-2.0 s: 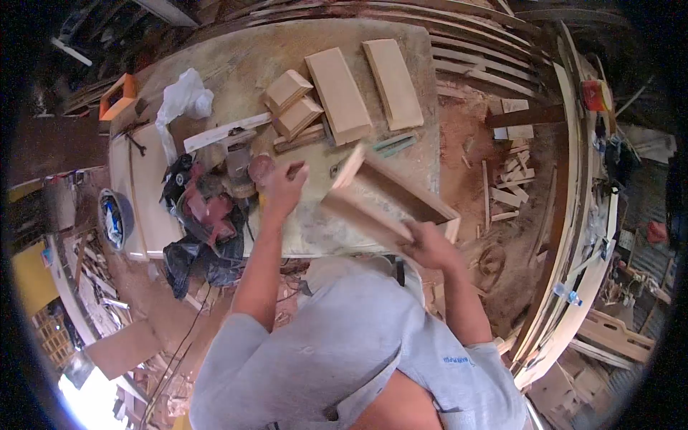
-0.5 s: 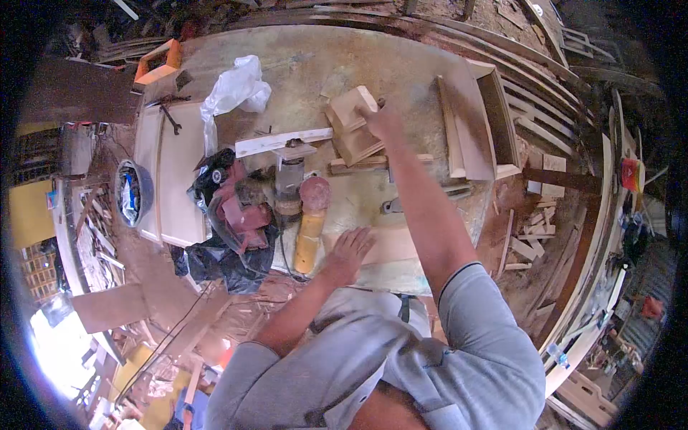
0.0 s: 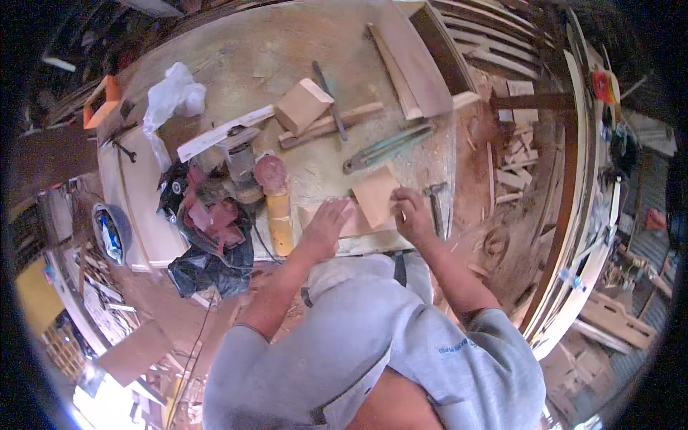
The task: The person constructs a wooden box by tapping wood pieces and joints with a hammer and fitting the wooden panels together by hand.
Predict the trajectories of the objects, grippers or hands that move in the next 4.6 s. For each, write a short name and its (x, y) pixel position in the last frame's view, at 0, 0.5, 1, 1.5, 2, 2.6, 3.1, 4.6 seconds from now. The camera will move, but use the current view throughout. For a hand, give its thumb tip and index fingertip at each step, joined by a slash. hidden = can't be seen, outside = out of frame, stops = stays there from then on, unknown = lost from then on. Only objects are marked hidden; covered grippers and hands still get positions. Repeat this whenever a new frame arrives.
long beveled wooden board: (342, 218) (359, 227) (361, 218) stops
short beveled wooden panel: (376, 195) (390, 224) (363, 220) (355, 218) stops
metal-headed hammer: (436, 209) (436, 209) (436, 207) (435, 206) (434, 205) (441, 214) (434, 229) (424, 233)
left hand: (333, 235)/(351, 209) (378, 249)/(395, 213) (373, 232)/(358, 202) (307, 173)/(308, 169) (355, 200)/(353, 192) (376, 213)/(375, 207) (381, 215)/(380, 208) (303, 203)/(301, 198)
right hand: (396, 210)/(398, 206) (414, 239)/(412, 229) (428, 176)/(429, 172) (445, 230)/(450, 226) (441, 236)/(450, 235) (445, 249)/(453, 246) (438, 262)/(446, 254) (433, 265)/(436, 256)

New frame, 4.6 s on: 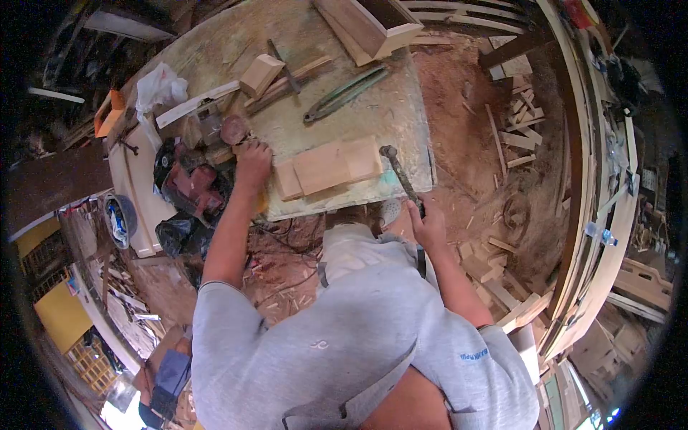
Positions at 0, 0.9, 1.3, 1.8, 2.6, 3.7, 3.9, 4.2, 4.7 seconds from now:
metal-headed hammer: (400, 175) (402, 180) (397, 194) (387, 190) (365, 192) (377, 199) (391, 157) (406, 177) (375, 208)
left hand: (267, 156)/(266, 153) (337, 177)/(338, 170) (340, 176)/(338, 169) (340, 178)/(337, 166) (340, 180)/(336, 161) (379, 94)/(376, 91) (382, 92)/(381, 89) (383, 93)/(381, 92) (361, 87)/(363, 83)
right hand: (410, 205)/(415, 196) (409, 208)/(415, 199) (408, 223)/(416, 212) (401, 218)/(407, 205) (386, 218)/(390, 202) (393, 220)/(396, 209) (399, 187)/(405, 179) (407, 204)/(412, 199) (391, 232)/(394, 218)

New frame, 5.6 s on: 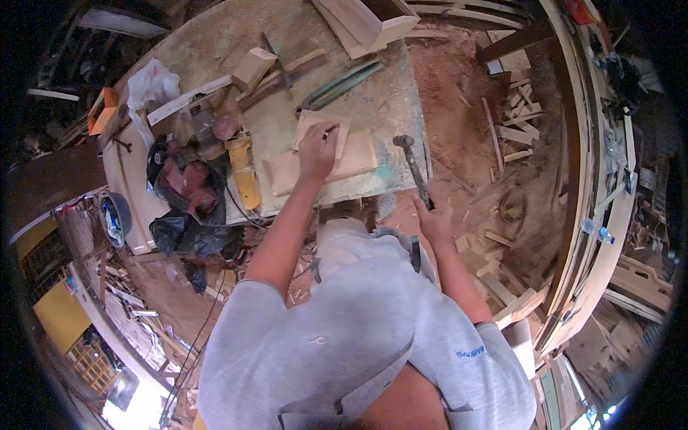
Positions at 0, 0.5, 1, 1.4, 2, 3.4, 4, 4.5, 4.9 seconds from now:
short beveled wooden panel: (321, 135) (328, 152) (328, 152) (327, 152) (328, 149) (329, 152) stops
metal-headed hammer: (414, 167) (407, 170) (388, 161) (372, 161) (427, 173) (405, 182) (370, 188) (409, 145) (403, 124)
left hand: (337, 131)/(335, 124) (347, 142)/(344, 136) (351, 146)/(348, 138) (349, 147)/(343, 131) (384, 105)/(380, 104) (348, 174)/(347, 168) (345, 176)/(345, 158) (311, 160)/(293, 147) (313, 159)/(309, 162)
right hand: (417, 197)/(422, 189) (413, 201)/(421, 191) (400, 192)/(410, 181) (386, 187)/(392, 174) (425, 200)/(434, 191) (412, 210)/(419, 198) (389, 214)/(391, 200) (415, 179)/(423, 168) (383, 170)/(379, 147)

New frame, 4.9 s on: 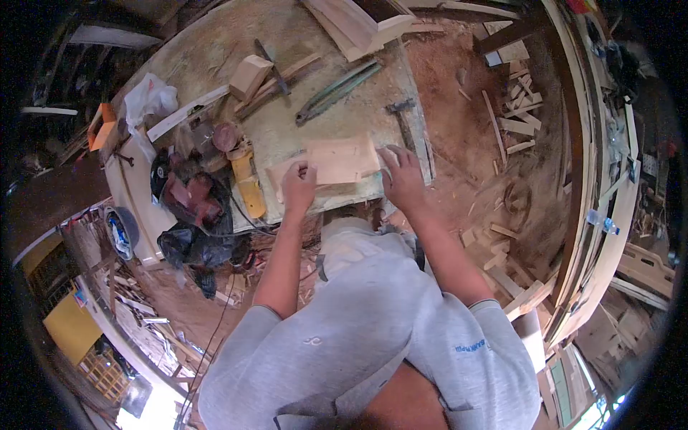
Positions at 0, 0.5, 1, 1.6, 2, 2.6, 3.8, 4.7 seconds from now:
short beveled wooden panel: (334, 160) (396, 160) (373, 153) (371, 154) (368, 152) stops
metal-headed hammer: (405, 127) (405, 127) (405, 127) (408, 131) (426, 163) (416, 172) (442, 177) (427, 173)
left hand: (315, 165)/(311, 168) (356, 163)/(344, 134) (376, 172)/(364, 130) (374, 175)/(365, 134) (374, 173)/(365, 134) (377, 169)/(370, 134) (376, 170)/(368, 134) (373, 168)/(359, 133)
right hand: (386, 174)/(380, 151) (399, 172)/(410, 162) (371, 159)/(380, 154) (419, 166)/(430, 162) (429, 201)/(420, 207) (419, 208)/(407, 216) (420, 211)/(413, 213) (418, 210)/(409, 217)

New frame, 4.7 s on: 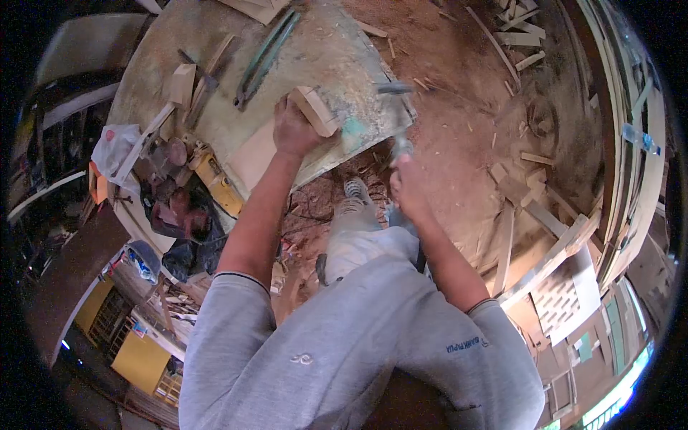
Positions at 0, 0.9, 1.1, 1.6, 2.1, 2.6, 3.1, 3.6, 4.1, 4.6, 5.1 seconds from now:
short beveled wooden panel: (314, 111) (311, 112) (310, 114) (309, 114) (310, 115) (310, 116) (308, 116) (306, 116) (305, 117) stops
metal-headed hammer: (398, 112) (383, 119) (358, 128) (356, 131) (381, 101) (377, 95) (379, 96) (347, 104) (341, 110) (374, 91) (358, 89)
right hand: (398, 160)/(392, 171) (386, 165)/(383, 173) (379, 168)/(380, 175) (375, 170)/(378, 181) (390, 144)/(387, 158) (377, 138)/(373, 150) (373, 143)/(367, 153) (364, 143)/(362, 155) (354, 149)/(356, 157) (368, 136)/(367, 145) (362, 133)/(365, 142)

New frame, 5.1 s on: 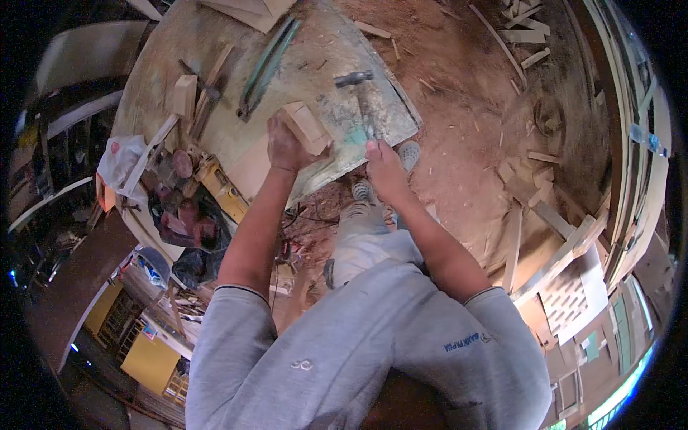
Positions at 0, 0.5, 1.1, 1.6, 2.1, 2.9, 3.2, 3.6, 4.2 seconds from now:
long beveled wooden board: (271, 156) (271, 156) (265, 159) (262, 165) (263, 162) (283, 149) stops
short beveled wooden panel: (305, 128) (304, 129) (305, 126) (303, 129) (306, 128) (352, 127) stops
metal-headed hammer: (361, 100) (340, 114) (394, 123) (349, 142) (402, 136) (369, 112) (372, 113) (367, 114) (375, 115)
left hand: (326, 144)/(300, 112) (325, 143)/(300, 109) (322, 145)/(298, 110) (318, 150)/(286, 109) (297, 164)/(270, 125) (313, 133)/(304, 122) (312, 133)/(304, 119) (311, 135)/(300, 125) (312, 134)/(301, 124)
right hand: (367, 144)/(370, 152) (362, 146)/(368, 151) (411, 163)/(408, 176) (376, 174)/(377, 188) (414, 175)/(410, 190) (401, 138)/(404, 160) (398, 142)/(406, 162) (397, 141)/(401, 163) (406, 140)/(413, 159)

